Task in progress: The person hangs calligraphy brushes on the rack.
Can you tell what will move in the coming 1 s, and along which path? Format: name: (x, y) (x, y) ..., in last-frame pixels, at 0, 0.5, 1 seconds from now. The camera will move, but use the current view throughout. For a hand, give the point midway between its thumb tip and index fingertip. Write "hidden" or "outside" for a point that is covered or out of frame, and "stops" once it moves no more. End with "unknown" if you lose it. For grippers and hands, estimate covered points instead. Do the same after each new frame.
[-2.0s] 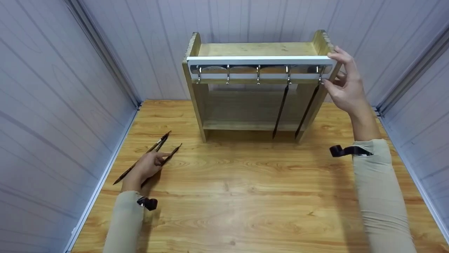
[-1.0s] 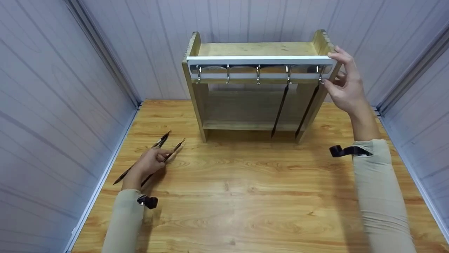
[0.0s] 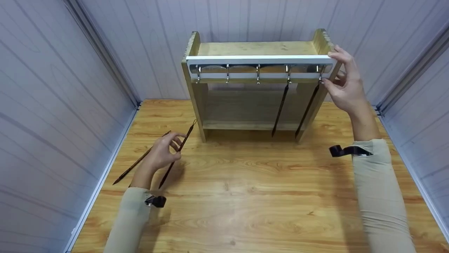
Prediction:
dark calligraphy brush: (177, 155) (189, 143) (207, 136)
left hand: (181, 144) (190, 133) (205, 125)

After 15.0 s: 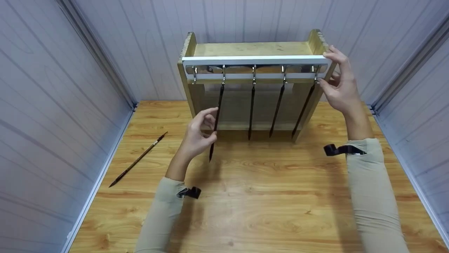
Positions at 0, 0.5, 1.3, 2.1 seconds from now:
dark calligraphy brush: (216, 122) (213, 122) (207, 117) (203, 115)
left hand: (214, 120) (210, 121) (204, 116) (200, 114)

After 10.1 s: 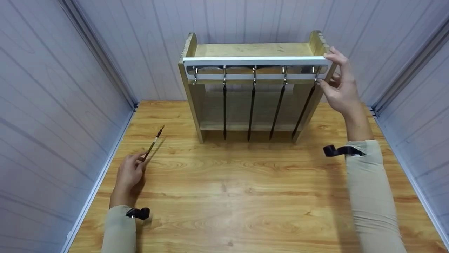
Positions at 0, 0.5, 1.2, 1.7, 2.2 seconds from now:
brown calligraphy brush with white label: (145, 158) (147, 153) (155, 149) (168, 142) (174, 134)
left hand: (144, 156) (145, 152) (153, 145) (165, 140) (170, 134)

